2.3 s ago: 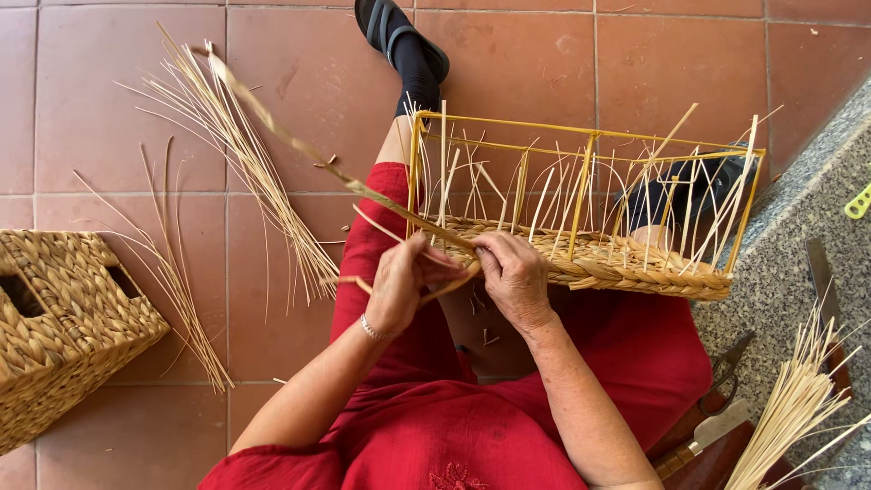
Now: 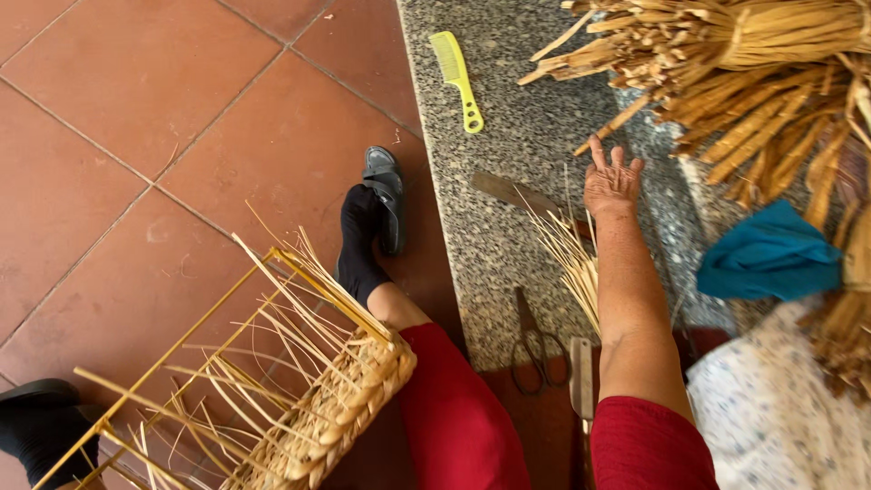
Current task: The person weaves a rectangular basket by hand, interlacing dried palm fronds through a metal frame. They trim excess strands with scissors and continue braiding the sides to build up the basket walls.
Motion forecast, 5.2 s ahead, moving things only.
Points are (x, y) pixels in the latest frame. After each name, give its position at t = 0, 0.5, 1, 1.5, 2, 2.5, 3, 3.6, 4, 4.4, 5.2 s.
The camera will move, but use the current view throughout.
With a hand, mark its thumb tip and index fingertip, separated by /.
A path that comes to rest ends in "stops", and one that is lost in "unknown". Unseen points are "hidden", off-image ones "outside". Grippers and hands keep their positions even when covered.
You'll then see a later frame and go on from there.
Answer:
partly woven basket on yellow metal frame: hidden hidden (219, 421) (158, 443) stops
black metal scissors: (535, 347) (535, 347) (535, 347) (535, 347) (535, 347) (535, 347) (535, 347) (506, 325) outside outside outside
long brown dried palm strand: (615, 124) (617, 118) (506, 241) (70, 372) outside outside outside outside outside outside outside
right hand: (597, 173)/(591, 168) (572, 172)/(567, 155) (437, 276)/(444, 272) (467, 374)/(480, 356) (398, 469)/(392, 453) (515, 372)/(524, 352) (523, 354)/(533, 338) (490, 318)/(494, 295) outside/(245, 430) outside outside

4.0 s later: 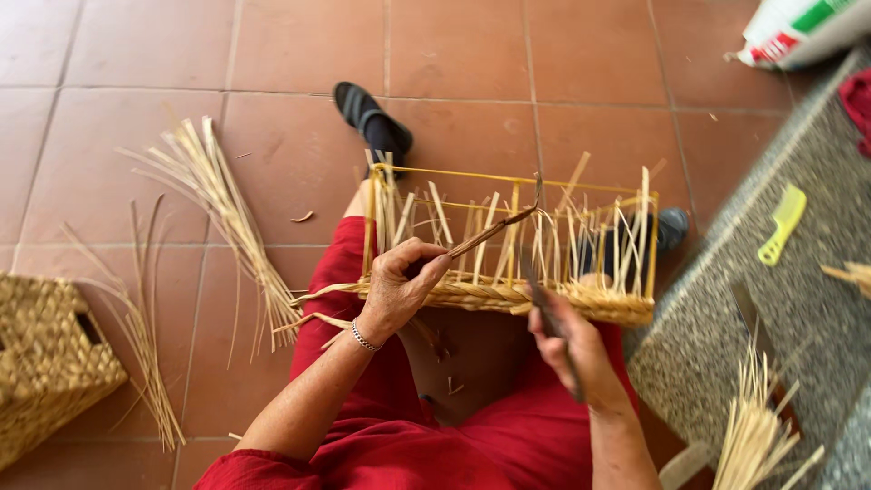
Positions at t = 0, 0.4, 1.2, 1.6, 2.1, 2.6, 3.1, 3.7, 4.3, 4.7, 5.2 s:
black metal scissors: (551, 327) (382, 223) (354, 236) (376, 245) (397, 233) (398, 240) (404, 239) (714, 401) (664, 436) (662, 440) (660, 445)
long brown dried palm strand: (422, 269) (284, 275) (248, 280) (248, 285) (272, 278) (337, 282) (321, 323) (304, 281) (308, 307) (313, 306) (354, 315)
left hand: (442, 259)/(443, 256) (309, 219)/(312, 215) (135, 249)/(148, 239) (138, 276)/(147, 267) (169, 259)/(106, 258) (361, 278)/(364, 275) (365, 303)/(374, 297) (342, 272)/(340, 266) (363, 298)/(363, 287) (368, 300)/(368, 290) (407, 339)/(412, 318)
right hand: (550, 332)/(534, 285) (372, 230)/(377, 208) (346, 233)/(354, 232) (367, 262)/(376, 237) (386, 253)/(396, 232) (390, 257)/(396, 234) (392, 260)/(403, 237) (699, 395)/(736, 389) (644, 442)/(675, 435) (667, 381)/(672, 381) (656, 388)/(662, 387)

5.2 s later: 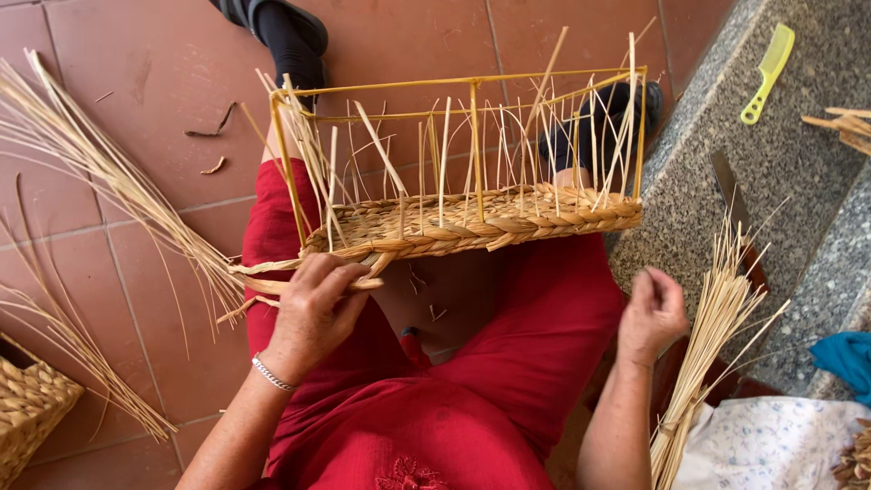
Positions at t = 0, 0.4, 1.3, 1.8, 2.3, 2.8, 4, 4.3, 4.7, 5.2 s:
partly woven basket on yellow metal frame: (465, 174) (461, 174) (460, 171) (463, 170) (463, 170) (464, 173) (471, 161) (467, 152) (476, 145) (479, 144)
black metal scissors: (640, 318) (643, 320) (562, 296) (547, 280) (537, 276) (553, 283) (636, 313) (545, 313) stops
long brown dried palm strand: (293, 287) (338, 286) (304, 281) (301, 279) (302, 279) (301, 280) (222, 280) (220, 279) (239, 280) (235, 261)
left hand: (367, 290)/(366, 267) (445, 277)/(446, 260) (466, 234)/(455, 223) (469, 238)/(461, 225) (471, 240)/(461, 226) (470, 240)/(466, 211) (286, 254)/(283, 238) (308, 247)/(303, 240) (337, 236)/(330, 227) (389, 242)/(377, 230)
right hand: (632, 271)/(639, 269) (613, 335)/(641, 325) (536, 323)/(548, 282) (527, 308)/(539, 271) (518, 293)/(528, 259) (533, 307)/(541, 269) (614, 321)/(645, 314) (638, 246)/(635, 236) (388, 221)/(384, 205) (399, 242)/(401, 236)

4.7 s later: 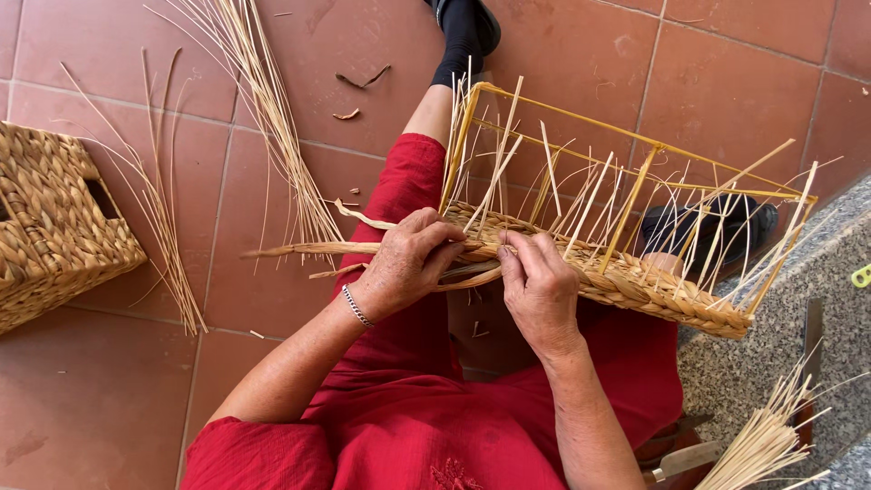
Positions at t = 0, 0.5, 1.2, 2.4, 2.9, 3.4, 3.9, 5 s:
long brown dried palm strand: (354, 248) (355, 228) (340, 234) (397, 338) (398, 334) (396, 328) (314, 250) (307, 228)
left hand: (458, 248)/(456, 238) (497, 271)/(492, 256) (431, 293)/(437, 276) (463, 283)/(471, 258) (425, 240)/(417, 222) (424, 245)/(413, 227) (416, 260)/(422, 245) (458, 280)/(462, 271)
right hand: (503, 252)/(507, 237) (506, 276)/(513, 272) (499, 237)/(492, 227) (480, 244)/(482, 236) (480, 237)/(486, 241) (482, 231)/(494, 229) (474, 260)/(466, 235) (471, 232)/(472, 226)

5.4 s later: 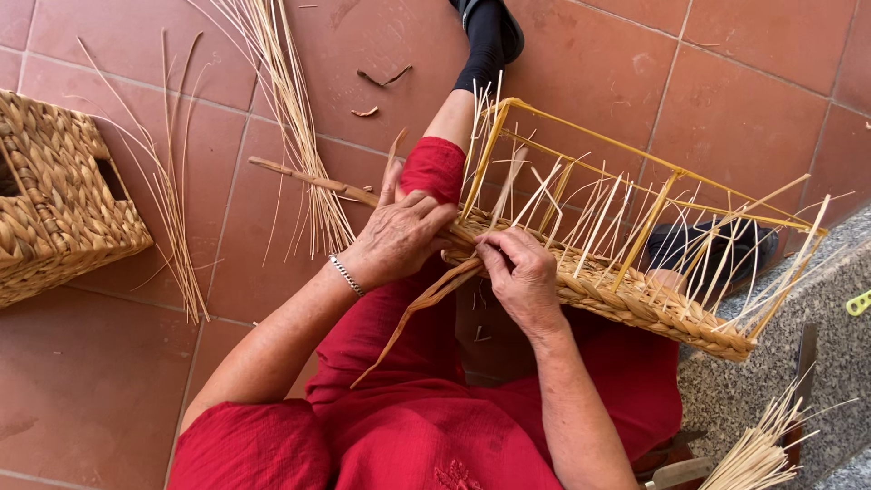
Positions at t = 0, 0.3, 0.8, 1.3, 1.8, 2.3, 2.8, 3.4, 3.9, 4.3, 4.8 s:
partly woven basket on yellow metal frame: (636, 238) (634, 239) (636, 239) (637, 236) (634, 233) (633, 230) (634, 230) (614, 223) (620, 226) (625, 225) (631, 229)
long brown dried palm strand: (354, 193) (359, 255) (331, 227) (328, 231) (380, 256) (391, 263) (393, 270) (366, 276) (337, 192) (403, 145) (472, 114)
left hand: (450, 243)/(454, 212) (446, 246)/(437, 240) (440, 285)/(427, 276) (451, 224)/(459, 207) (457, 212)/(470, 198) (453, 206)/(459, 190) (414, 199)/(410, 182) (435, 304)/(431, 278) (455, 235)/(448, 220) (457, 221)/(440, 202) (461, 222)/(463, 201)
right hand: (481, 247)/(481, 240) (482, 236)/(487, 243) (474, 231)/(469, 218) (473, 232)/(485, 218) (471, 231)/(475, 219) (465, 233)/(472, 220) (465, 236)/(463, 213) (432, 234)/(431, 223) (482, 217)/(479, 211) (479, 222)/(478, 206) (498, 216)/(489, 197)

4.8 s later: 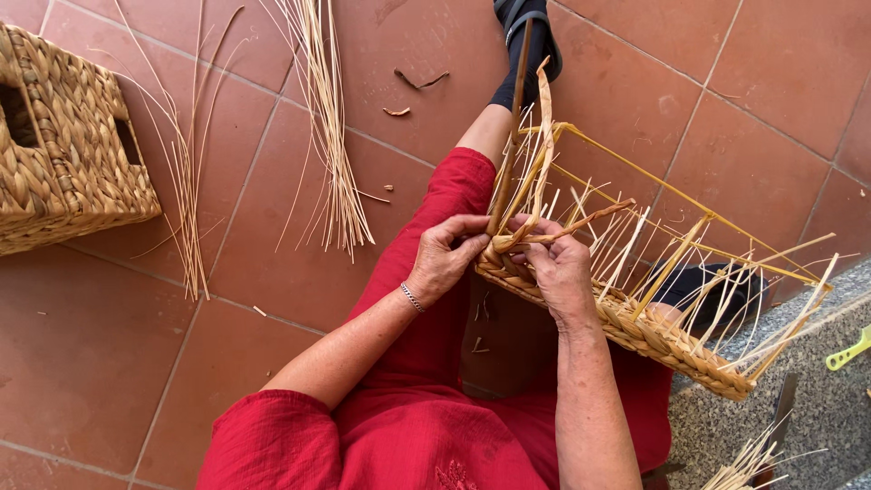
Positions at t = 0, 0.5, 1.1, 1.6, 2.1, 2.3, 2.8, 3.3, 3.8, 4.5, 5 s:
partly woven basket on yellow metal frame: (653, 269) (654, 270) (652, 274) (660, 278) (658, 279) stops
long brown dried palm strand: (513, 136) (528, 169) (530, 210) (529, 358) (501, 355) (506, 353) (503, 367) (506, 375) (512, 366) (571, 288) (548, 332)
left hand: (486, 239)/(490, 219) (510, 257)/(511, 241) (493, 243)/(494, 238) (492, 249)/(488, 228) (500, 258)/(513, 234) (495, 255)/(506, 231) (501, 279)/(511, 268) (508, 260)/(505, 249) (507, 251)/(517, 217) (511, 262)/(524, 260) (531, 300)/(523, 273)
right hand: (525, 239)/(518, 218) (516, 227)/(532, 213) (515, 242)/(517, 238) (503, 311)/(507, 304) (502, 274)/(518, 257) (504, 271)/(515, 255) (527, 273)/(527, 259) (521, 277)/(541, 295) (540, 305)/(566, 306) (562, 287)/(574, 278) (568, 285)/(571, 291)

